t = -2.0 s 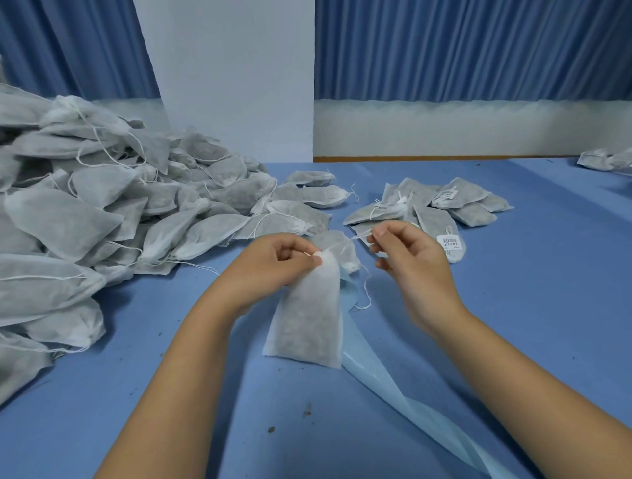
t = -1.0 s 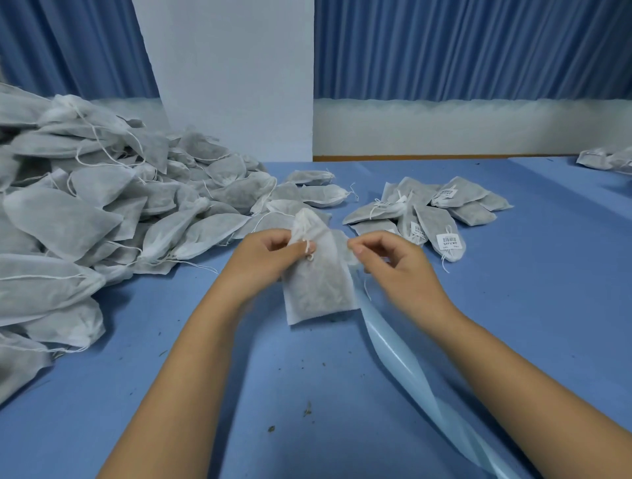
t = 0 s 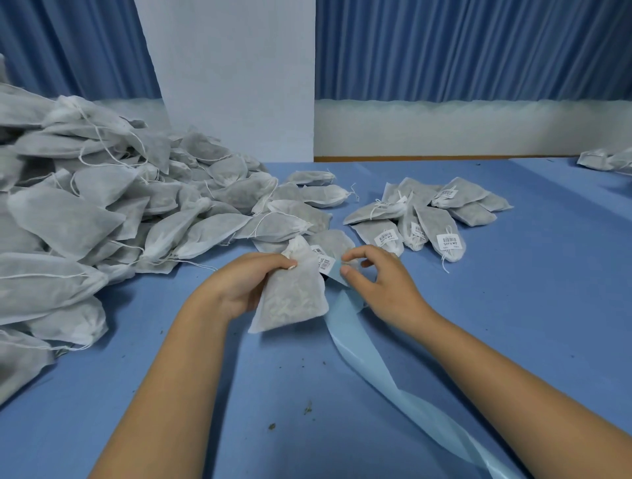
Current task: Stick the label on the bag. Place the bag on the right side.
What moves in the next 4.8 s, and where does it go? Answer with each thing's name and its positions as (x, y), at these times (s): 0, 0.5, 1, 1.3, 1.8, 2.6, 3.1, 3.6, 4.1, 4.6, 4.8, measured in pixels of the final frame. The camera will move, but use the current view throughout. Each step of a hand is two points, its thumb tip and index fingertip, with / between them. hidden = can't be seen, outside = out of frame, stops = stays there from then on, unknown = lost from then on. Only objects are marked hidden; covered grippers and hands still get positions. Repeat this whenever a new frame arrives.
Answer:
white mesh drawstring bag: (292, 289) (289, 285) (293, 287) (293, 283) (313, 303) (319, 293) (329, 299) (334, 291) (349, 257) (397, 224) (397, 224)
label roll with blue backing strip: (337, 275) (340, 277) (340, 282) (338, 282) (335, 288) stops
left hand: (296, 266)/(304, 270) (297, 261)/(305, 264) (305, 265)/(319, 268) (305, 264)/(317, 268) (325, 275)/(332, 278) (323, 277)/(316, 277) (344, 264)/(336, 277) (335, 247)/(346, 259) (292, 225)/(305, 243) (282, 254)/(289, 246) (282, 248)/(278, 233)
right hand: (341, 268)/(341, 261) (332, 283)/(332, 259) (336, 281)/(331, 261) (340, 274)/(335, 262) (336, 267)/(351, 217) (354, 244)/(354, 247) (336, 265)/(338, 257) (340, 254)/(341, 270) (364, 242)/(369, 241) (369, 254)/(360, 236) (364, 259)/(352, 250)

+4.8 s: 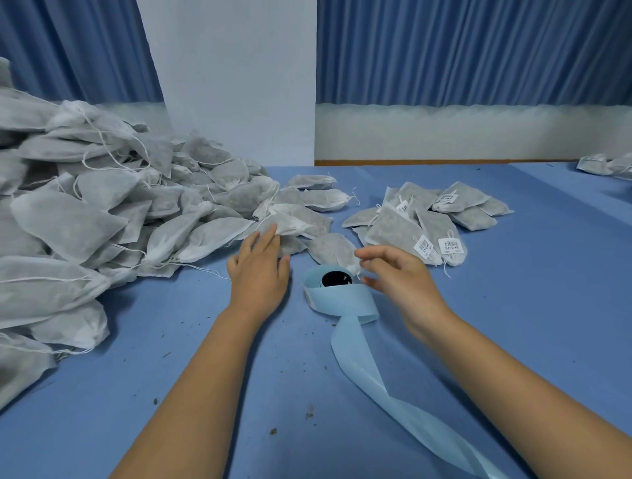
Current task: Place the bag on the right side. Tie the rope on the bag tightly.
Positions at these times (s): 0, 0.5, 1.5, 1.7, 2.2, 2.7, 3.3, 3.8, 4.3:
white mesh drawstring bag: (276, 225) (313, 248) (296, 259) (286, 301) (308, 314) (307, 318) (309, 319) (305, 323) (304, 324)
left hand: (283, 252)/(280, 237) (312, 257)/(310, 253) (304, 253)/(319, 256) (313, 262)/(323, 275) (331, 255)/(340, 252) (333, 264)/(344, 275) (335, 263)/(346, 271) (332, 263)/(338, 273) (334, 269)/(333, 279)
right hand: (365, 263)/(353, 254) (349, 258)/(354, 232) (358, 258)/(357, 267) (364, 243)/(364, 249) (341, 276)/(337, 277) (345, 261)/(350, 249) (345, 271)/(343, 273) (338, 274)/(351, 259) (344, 271)/(333, 269)

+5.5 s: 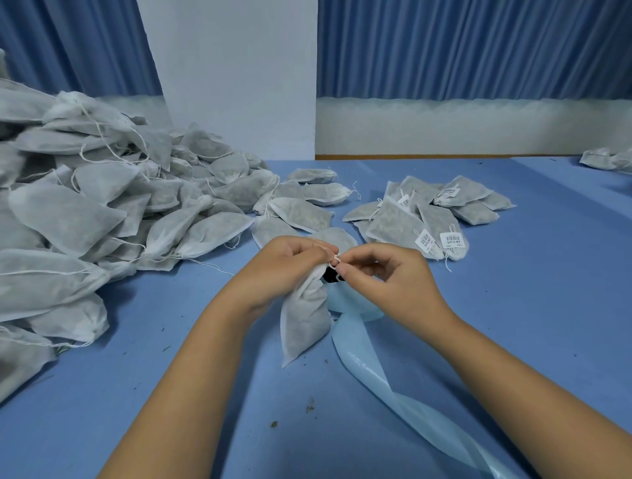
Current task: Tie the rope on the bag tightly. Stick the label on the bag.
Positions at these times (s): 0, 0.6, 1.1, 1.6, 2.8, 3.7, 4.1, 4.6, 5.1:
white mesh drawstring bag: (305, 315) (303, 319) (303, 317) (304, 293) (302, 261) (286, 281) (291, 271) (306, 275) (295, 265)
label roll with blue backing strip: (338, 286) (338, 286) (338, 286) (338, 286) (338, 286) (339, 278) (333, 272) (343, 270) (338, 267)
left hand: (337, 256)/(343, 263) (344, 264)/(348, 272) (344, 267)/(349, 275) (310, 221)/(303, 240) (300, 243)/(298, 250) (289, 263)/(296, 267) (300, 262)/(311, 261) (314, 262)/(326, 259) (303, 252)/(317, 250)
right hand: (339, 268)/(336, 264) (358, 245)/(358, 249) (369, 242)/(367, 246) (360, 236)/(361, 239) (352, 259)/(350, 255) (346, 285)/(352, 286) (342, 288)/(338, 286) (343, 258)/(347, 244) (341, 277)/(339, 251)

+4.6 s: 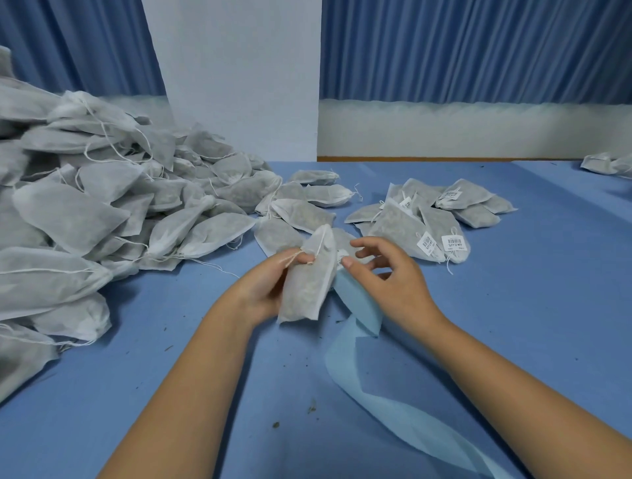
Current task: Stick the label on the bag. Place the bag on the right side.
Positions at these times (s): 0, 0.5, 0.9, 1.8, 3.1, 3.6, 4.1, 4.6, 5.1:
white mesh drawstring bag: (308, 277) (299, 266) (295, 262) (324, 288) (339, 287) (337, 285) (337, 287) (342, 267) (358, 213)
label roll with blue backing strip: (346, 272) (342, 268) (339, 267) (320, 275) stops
left hand: (316, 263)/(329, 260) (306, 253)/(319, 251) (305, 251)/(313, 246) (333, 265)/(336, 268) (342, 279)/(345, 260) (326, 258)/(338, 266) (334, 256)/(341, 265) (310, 235)/(313, 251) (275, 260)/(284, 242)
right hand: (345, 259)/(350, 245) (343, 279)/(341, 253) (347, 270)/(340, 252) (356, 250)/(358, 219) (343, 262)/(345, 254) (339, 264)/(354, 242) (345, 257)/(339, 257) (369, 248)/(383, 236) (371, 244)/(366, 234)

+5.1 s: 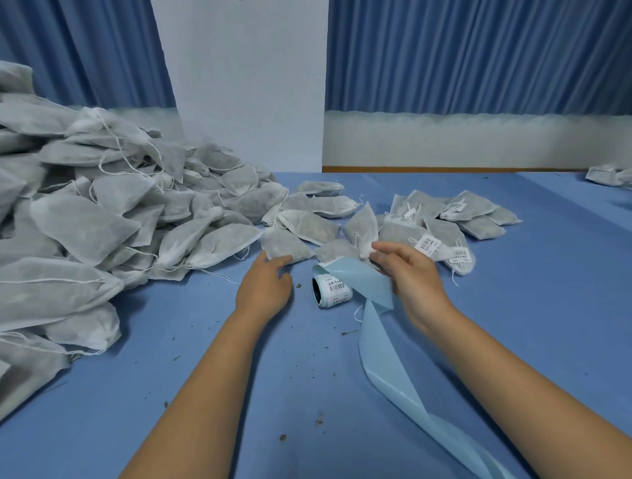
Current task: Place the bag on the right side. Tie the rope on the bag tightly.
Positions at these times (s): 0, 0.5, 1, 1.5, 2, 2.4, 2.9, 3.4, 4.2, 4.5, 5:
white mesh drawstring bag: (285, 245) (280, 240) (298, 226) (314, 246) (328, 287) (328, 309) (323, 323) (309, 345) (313, 336) (306, 336) (302, 342)
left hand: (281, 271)/(291, 253) (275, 252)/(272, 250) (252, 219)/(249, 229) (271, 249)/(275, 254) (360, 264)/(367, 247) (348, 271)/(360, 282) (340, 252)/(352, 247) (352, 280)/(360, 292) (345, 272)/(348, 279) (342, 277)/(347, 280) (343, 286)/(343, 292)
right hand: (377, 256)/(372, 246) (374, 260)/(360, 256) (350, 257)/(348, 241) (365, 248)/(347, 267) (354, 264)/(344, 281) (359, 254)/(350, 266) (345, 283)/(348, 295) (352, 268)/(350, 250) (350, 282)/(351, 282) (347, 285)/(356, 274) (347, 284)/(336, 275)

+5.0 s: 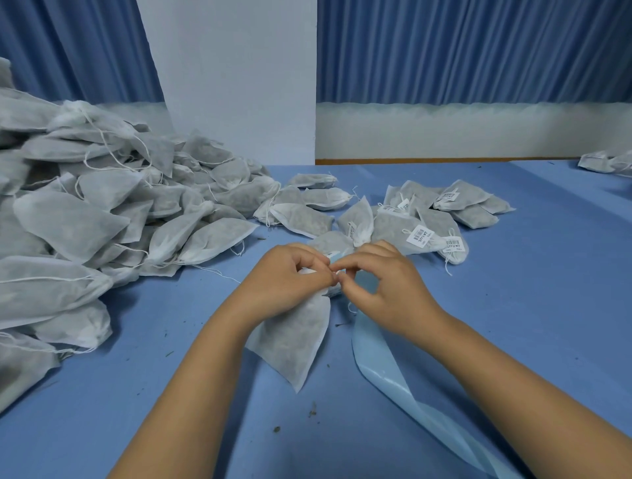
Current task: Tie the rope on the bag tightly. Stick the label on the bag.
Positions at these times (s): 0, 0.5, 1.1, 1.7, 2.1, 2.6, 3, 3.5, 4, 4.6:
white mesh drawstring bag: (293, 334) (291, 326) (297, 332) (287, 333) (285, 336) (286, 332) (286, 323) (322, 282) (323, 278) (301, 292)
left hand: (335, 278)/(335, 284) (327, 269)/(333, 274) (331, 264)/(344, 270) (324, 250)/(348, 261) (338, 265)/(344, 272) (340, 267)/(342, 278) (314, 265)/(319, 274) (305, 224)/(309, 236) (322, 252)/(323, 259) (304, 264)/(309, 265)
right hand: (340, 275)/(328, 267) (340, 271)/(335, 275) (343, 271)/(337, 263) (347, 258)/(345, 261) (353, 252)/(353, 258) (363, 244)/(359, 250) (366, 237)/(366, 240) (325, 273)/(324, 276) (329, 269)/(332, 259) (341, 277)/(346, 257)

